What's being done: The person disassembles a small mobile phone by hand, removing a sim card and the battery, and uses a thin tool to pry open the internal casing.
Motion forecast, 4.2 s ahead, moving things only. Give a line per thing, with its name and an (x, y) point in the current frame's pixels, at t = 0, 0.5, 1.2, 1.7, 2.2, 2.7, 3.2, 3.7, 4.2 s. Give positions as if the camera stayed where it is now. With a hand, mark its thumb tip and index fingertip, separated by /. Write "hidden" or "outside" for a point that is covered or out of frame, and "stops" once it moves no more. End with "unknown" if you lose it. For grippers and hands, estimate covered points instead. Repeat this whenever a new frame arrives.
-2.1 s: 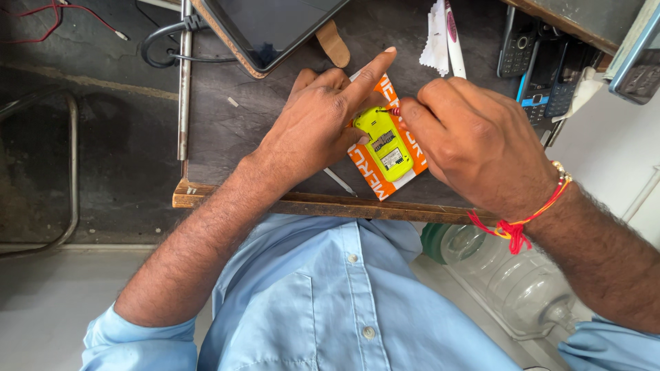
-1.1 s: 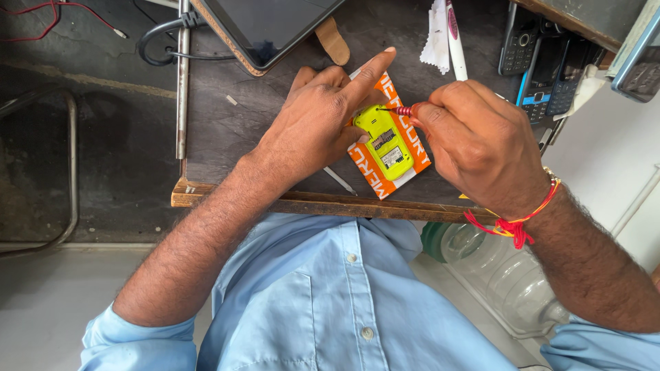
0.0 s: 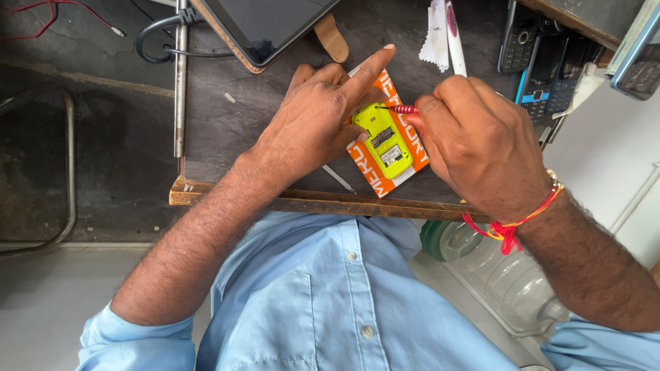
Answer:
yellow and white keypad phone: (383, 139) (381, 140) (391, 140) (415, 143) (415, 143) (415, 143) (396, 140) (396, 138) (380, 139)
red precision screwdriver: (411, 109) (415, 113) (445, 127) (508, 189) (518, 190) (510, 195) (459, 180) (430, 176) (398, 144)
left hand: (359, 134)/(386, 45) (358, 135)/(385, 46) (364, 125)/(375, 112) (443, 144)/(463, 136) (476, 123)/(508, 100) (374, 174)/(394, 114) (343, 138)/(394, 110) (350, 136)/(405, 76) (343, 125)/(396, 67)
right hand: (414, 127)/(420, 107) (422, 127)/(425, 114) (447, 131)/(466, 123) (512, 194)/(515, 193) (518, 195)/(524, 192) (517, 201)/(518, 188) (457, 183)/(494, 170) (436, 185)/(457, 175) (407, 151)/(421, 143)

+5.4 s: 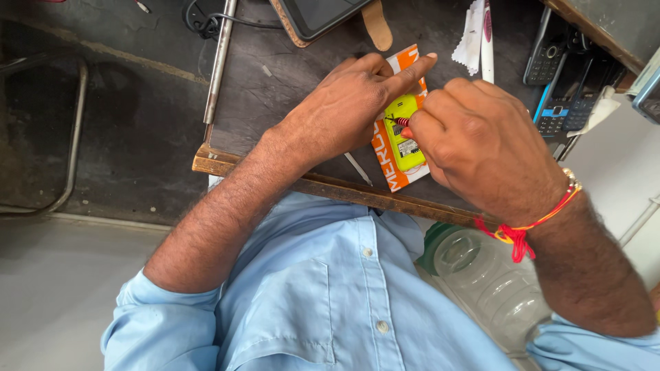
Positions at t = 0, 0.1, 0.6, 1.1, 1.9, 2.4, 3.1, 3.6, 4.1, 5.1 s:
red precision screwdriver: (403, 122) (399, 122) hidden hidden (409, 118) (404, 125) (441, 130) (463, 161) (504, 193) (485, 169)
left hand: (377, 112)/(432, 53) (379, 111)/(432, 54) (371, 114)/(427, 55) (378, 110)/(429, 52) (374, 112)/(426, 49) (373, 117)/(426, 50) (384, 115)/(429, 82) (392, 144)/(413, 127) (501, 127)/(517, 122) (398, 137)/(420, 71)
right hand: (417, 140)/(434, 135) (428, 146)/(429, 137) (412, 131)/(441, 122) (428, 152)/(426, 149) (403, 140)/(429, 114) (421, 152)/(427, 135) (446, 143)/(462, 136) (467, 166)/(485, 164) (508, 203)/(513, 203) (480, 176)/(491, 169)

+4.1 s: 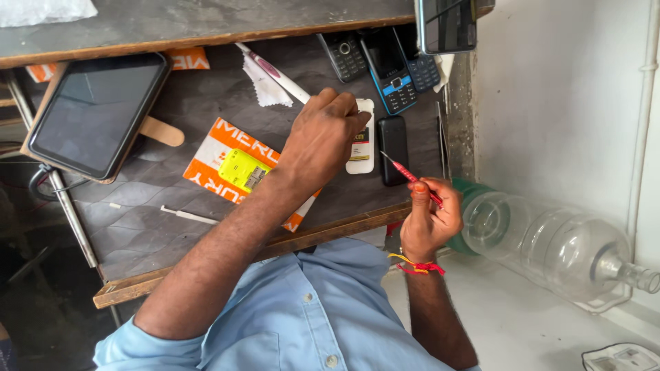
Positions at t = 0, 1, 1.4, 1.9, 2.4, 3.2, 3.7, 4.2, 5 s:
yellow and white keypad phone: (253, 175) (260, 166) (261, 169) (264, 169) (261, 168) (255, 177) (252, 188) (249, 212) (225, 181)
red precision screwdriver: (411, 177) (337, 179) (336, 174) (330, 188) (336, 175) (317, 195) (306, 212) (313, 202) (331, 166)
orange and white Mercury packet: (251, 173) (251, 173) (251, 173) (254, 160) (257, 160) (261, 157) (269, 159) stops
left hand: (356, 127)/(368, 115) (250, 186)/(227, 130) (249, 188)/(238, 130) (246, 196)/(235, 131) (231, 193)/(223, 124) (230, 188)/(227, 130) (222, 185)/(236, 143) (244, 249)/(245, 153) (215, 167)/(230, 145)
right hand: (419, 185)/(427, 182) (331, 189)/(345, 175) (339, 176)/(360, 155) (340, 193)/(358, 184) (324, 187)/(330, 166) (290, 204)/(302, 190) (277, 219)/(286, 200) (293, 204)/(290, 191) (328, 173)/(335, 157)

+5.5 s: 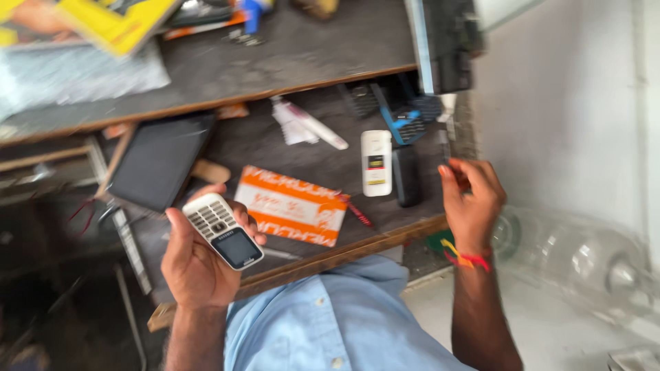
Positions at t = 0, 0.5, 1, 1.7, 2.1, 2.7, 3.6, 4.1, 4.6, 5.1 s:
yellow and white keypad phone: (223, 232) (189, 255) (229, 282) (277, 272) (285, 263) (266, 272) (276, 266) (274, 260) (283, 263) (287, 257)
thin metal pry tool: (276, 254) (307, 231) (345, 205) (392, 172) (379, 171) (392, 236) (385, 250) (385, 226) (382, 228) (389, 234)
left hand: (164, 213)/(219, 189) (120, 238)/(185, 207) (180, 253)/(247, 264) (253, 257)/(299, 256) (261, 243)/(301, 246) (237, 284)/(286, 260) (248, 270)/(287, 256) (247, 265)/(292, 254) (255, 262)/(296, 254) (263, 256)/(297, 248)
right hand: (438, 167)/(448, 162) (258, 275)/(261, 264) (337, 227)/(329, 219) (361, 201)/(345, 192) (353, 183)/(349, 179) (317, 259)/(328, 245) (319, 263)/(332, 246) (324, 249)/(335, 232) (330, 254)/(338, 232) (337, 250)/(346, 231)

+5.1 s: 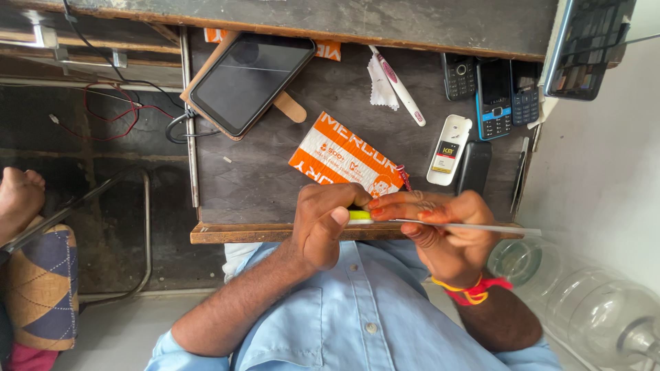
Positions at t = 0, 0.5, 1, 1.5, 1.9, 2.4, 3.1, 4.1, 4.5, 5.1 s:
yellow and white keypad phone: (357, 216) (357, 202) (337, 218) (336, 273) (341, 287) (340, 289) (339, 282) (342, 282) stops
thin metal pry tool: (464, 227) (467, 204) (453, 237) (472, 194) (469, 265) (461, 253) (437, 289) (453, 277) (445, 244) (439, 237)
left hand: (342, 208)/(363, 210) (335, 204)/(368, 169) (336, 199)/(364, 192) (352, 240)/(385, 249) (360, 261)/(389, 263) (364, 260)/(389, 270) (355, 245)/(384, 257) (362, 248)/(381, 262) (358, 242)/(384, 252) (360, 242)/(386, 256)
right hand: (413, 227)/(432, 210) (428, 198)/(423, 194) (368, 218)/(372, 200) (456, 220)/(420, 224) (409, 277)/(412, 261) (399, 265)/(405, 252) (393, 275)/(401, 268) (394, 271)/(400, 260) (429, 256)/(432, 252) (421, 249)/(416, 238)

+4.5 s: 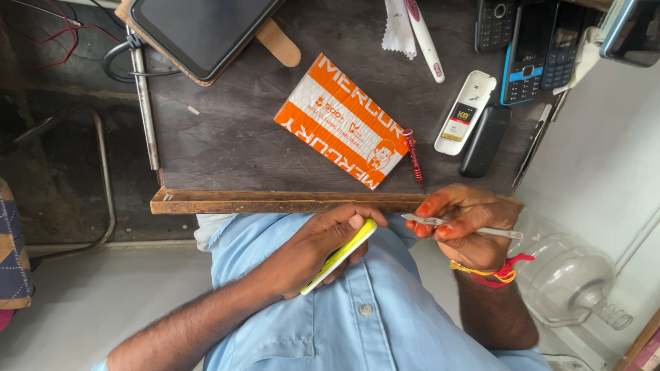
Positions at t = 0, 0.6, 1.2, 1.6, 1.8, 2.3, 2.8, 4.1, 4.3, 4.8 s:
yellow and white keypad phone: (339, 257) (339, 256) (334, 255) (333, 258) (334, 259) (338, 275) (333, 267) (335, 261) (335, 262) (332, 249)
thin metal pry tool: (461, 226) (454, 216) (475, 213) (477, 223) (477, 222) (440, 198) (455, 240) (456, 233) (442, 222) (444, 272)
left hand: (358, 217)/(385, 227) (360, 217)/(387, 231) (359, 222)/(385, 235) (356, 228)/(387, 238) (354, 230)/(387, 236) (367, 268)/(384, 263) (360, 254)/(382, 251) (365, 230)/(384, 240) (368, 233)/(381, 243) (354, 210)/(378, 226)
right hand: (440, 237)/(444, 234) (431, 229)/(426, 216) (410, 227)/(414, 215) (405, 236)/(409, 224) (402, 239)/(407, 229) (400, 253)/(401, 245) (401, 259)/(409, 247) (392, 241)/(397, 236) (386, 241)/(388, 232) (381, 231)/(394, 232)

